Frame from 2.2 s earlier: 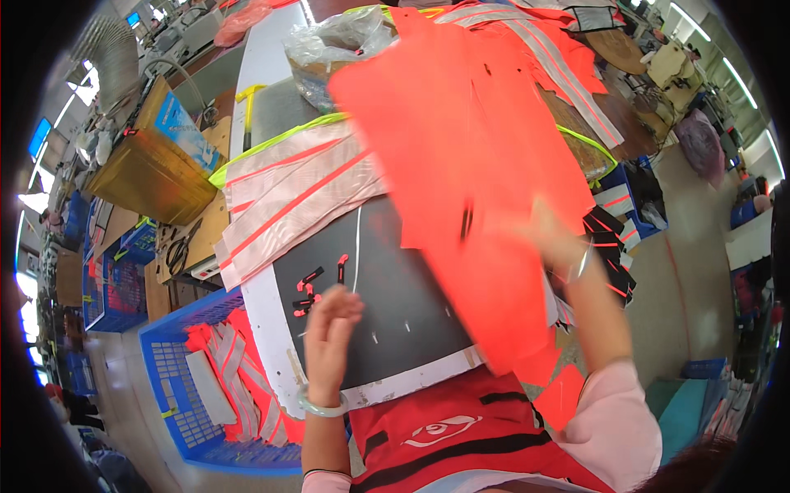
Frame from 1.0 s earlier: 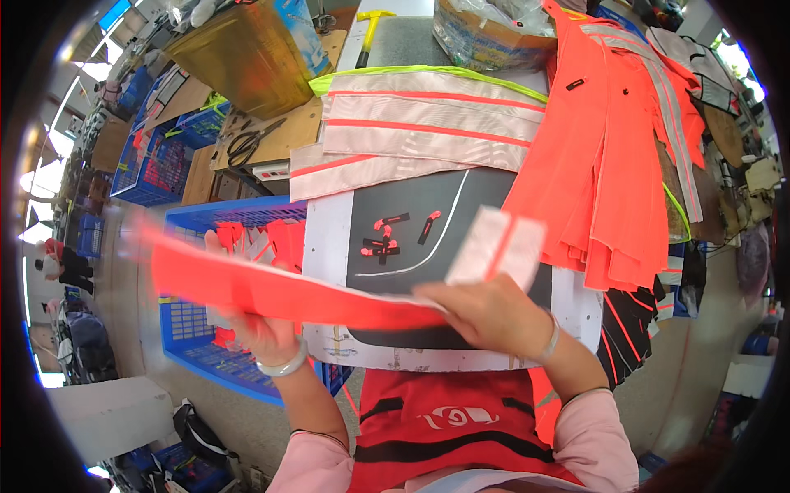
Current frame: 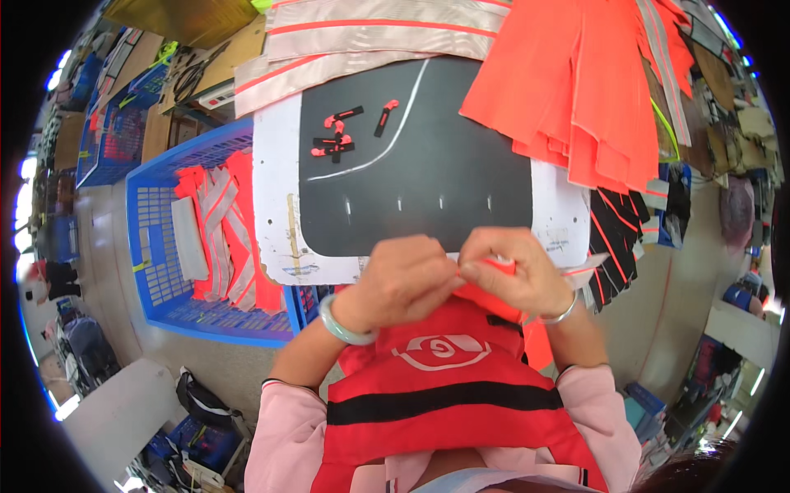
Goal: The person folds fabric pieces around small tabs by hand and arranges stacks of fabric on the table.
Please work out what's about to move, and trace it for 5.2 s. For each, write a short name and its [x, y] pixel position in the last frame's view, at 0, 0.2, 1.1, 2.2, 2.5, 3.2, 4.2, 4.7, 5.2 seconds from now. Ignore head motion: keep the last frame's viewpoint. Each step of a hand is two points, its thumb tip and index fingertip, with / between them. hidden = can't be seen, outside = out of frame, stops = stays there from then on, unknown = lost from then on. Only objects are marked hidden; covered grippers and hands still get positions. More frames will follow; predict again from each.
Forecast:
orange fabric panel with reflective stripes: [491, 290] [481, 287] [449, 260] [429, 268] [431, 267] [453, 271] [500, 297] [502, 296] [486, 289]
orange zipper slider with black pull tab: hidden hidden [398, 235] [414, 244] [421, 241] [436, 256] [483, 291] [485, 289] [489, 286]
left hand: [456, 278]/[453, 273] [452, 282]/[448, 278] [390, 222]/[409, 204] [411, 229]/[426, 244] [418, 228]/[428, 244] [432, 258]/[452, 239] [483, 297]/[491, 278] [486, 295]/[493, 279] [483, 288]/[487, 273]
right hand: [466, 269]/[469, 271] [465, 270]/[461, 268] [458, 242]/[461, 237] [443, 255]/[453, 249] [447, 257]/[456, 248] [466, 269]/[465, 257] [485, 291]/[488, 280] [491, 296]/[489, 278] [490, 288]/[488, 280]

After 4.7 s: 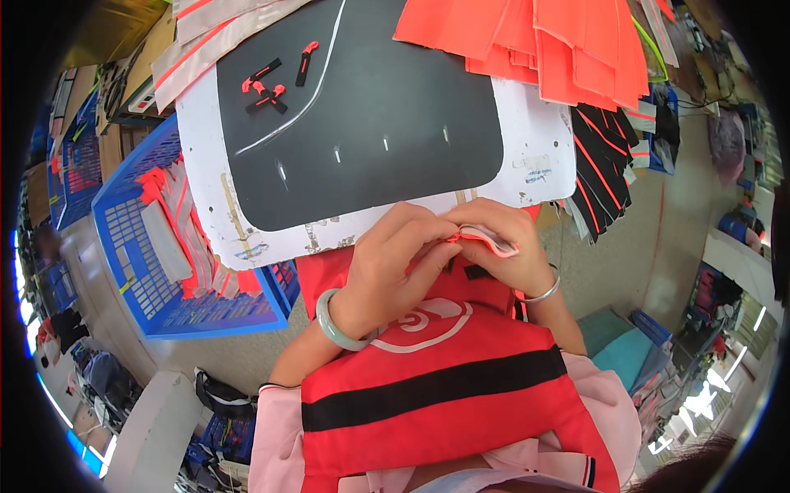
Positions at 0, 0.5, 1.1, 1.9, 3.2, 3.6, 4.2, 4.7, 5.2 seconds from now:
orange fabric panel with reflective stripes: [476, 242] [458, 235] [409, 125] [587, 45] stops
orange fabric panel with reflective stripes: outside outside outside outside [476, 261] [458, 268] [463, 242] [483, 255] [421, 202]
orange zipper slider with black pull tab: [453, 238] [456, 233] [460, 228] outside outside outside outside outside hidden
orange zipper slider with black pull tab: [259, 104] [259, 104] [259, 104] [259, 104] [259, 104] [259, 104] [259, 104] [280, 98] [380, 180]
left hand: [450, 248]/[454, 228] [448, 238]/[449, 219] [223, 137]/[262, 91] [352, 191]/[349, 180] [451, 206]/[449, 174] [413, 272]/[402, 258] [414, 225]/[411, 224] [292, 99]/[280, 86] [370, 190]/[381, 173]
right hand: [461, 246]/[452, 225] [457, 236]/[455, 227] [472, 209]/[466, 187] outside [459, 180]/[442, 136] [416, 260]/[417, 245] [443, 241]/[440, 230] [486, 231]/[484, 225] [428, 177]/[426, 167]

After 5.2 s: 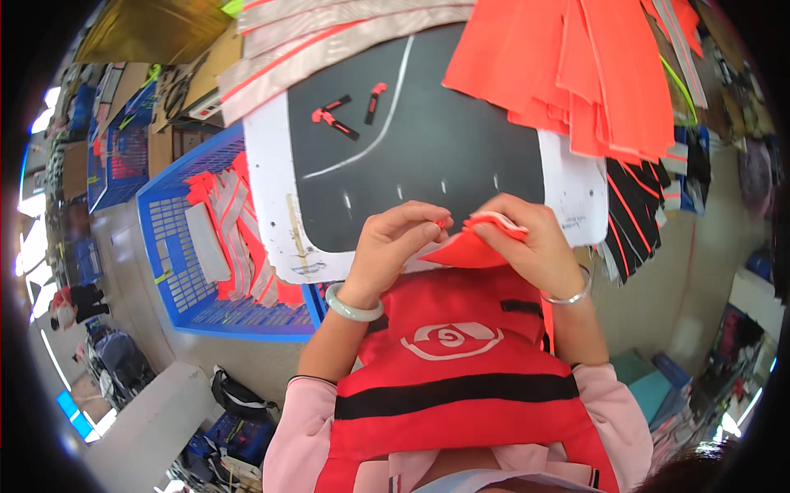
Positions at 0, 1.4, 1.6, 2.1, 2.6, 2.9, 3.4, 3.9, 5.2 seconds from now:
orange fabric panel with reflective stripes: [475, 246] [465, 288] [468, 286] [492, 256] [491, 268] [495, 278] [521, 297] [521, 291] [482, 281]
orange zipper slider with black pull tab: [443, 224] [459, 276] [461, 272] [461, 243] [457, 271] [469, 276] [518, 304] [505, 289] hidden
left hand: [433, 232]/[443, 218] [452, 282]/[470, 252] [454, 272]/[468, 245] [470, 255]/[472, 232] [455, 274]/[465, 257] [449, 279]/[472, 265] [483, 310]/[502, 295] [495, 294]/[499, 276] [467, 277]/[466, 269]
right hand: [482, 225]/[481, 217] [469, 278]/[472, 268] [478, 274]/[480, 265] [494, 248]/[495, 239] [487, 267]/[483, 262] [493, 281]/[503, 278] [503, 299]/[497, 283] [497, 291]/[499, 277] [487, 288]/[487, 270]

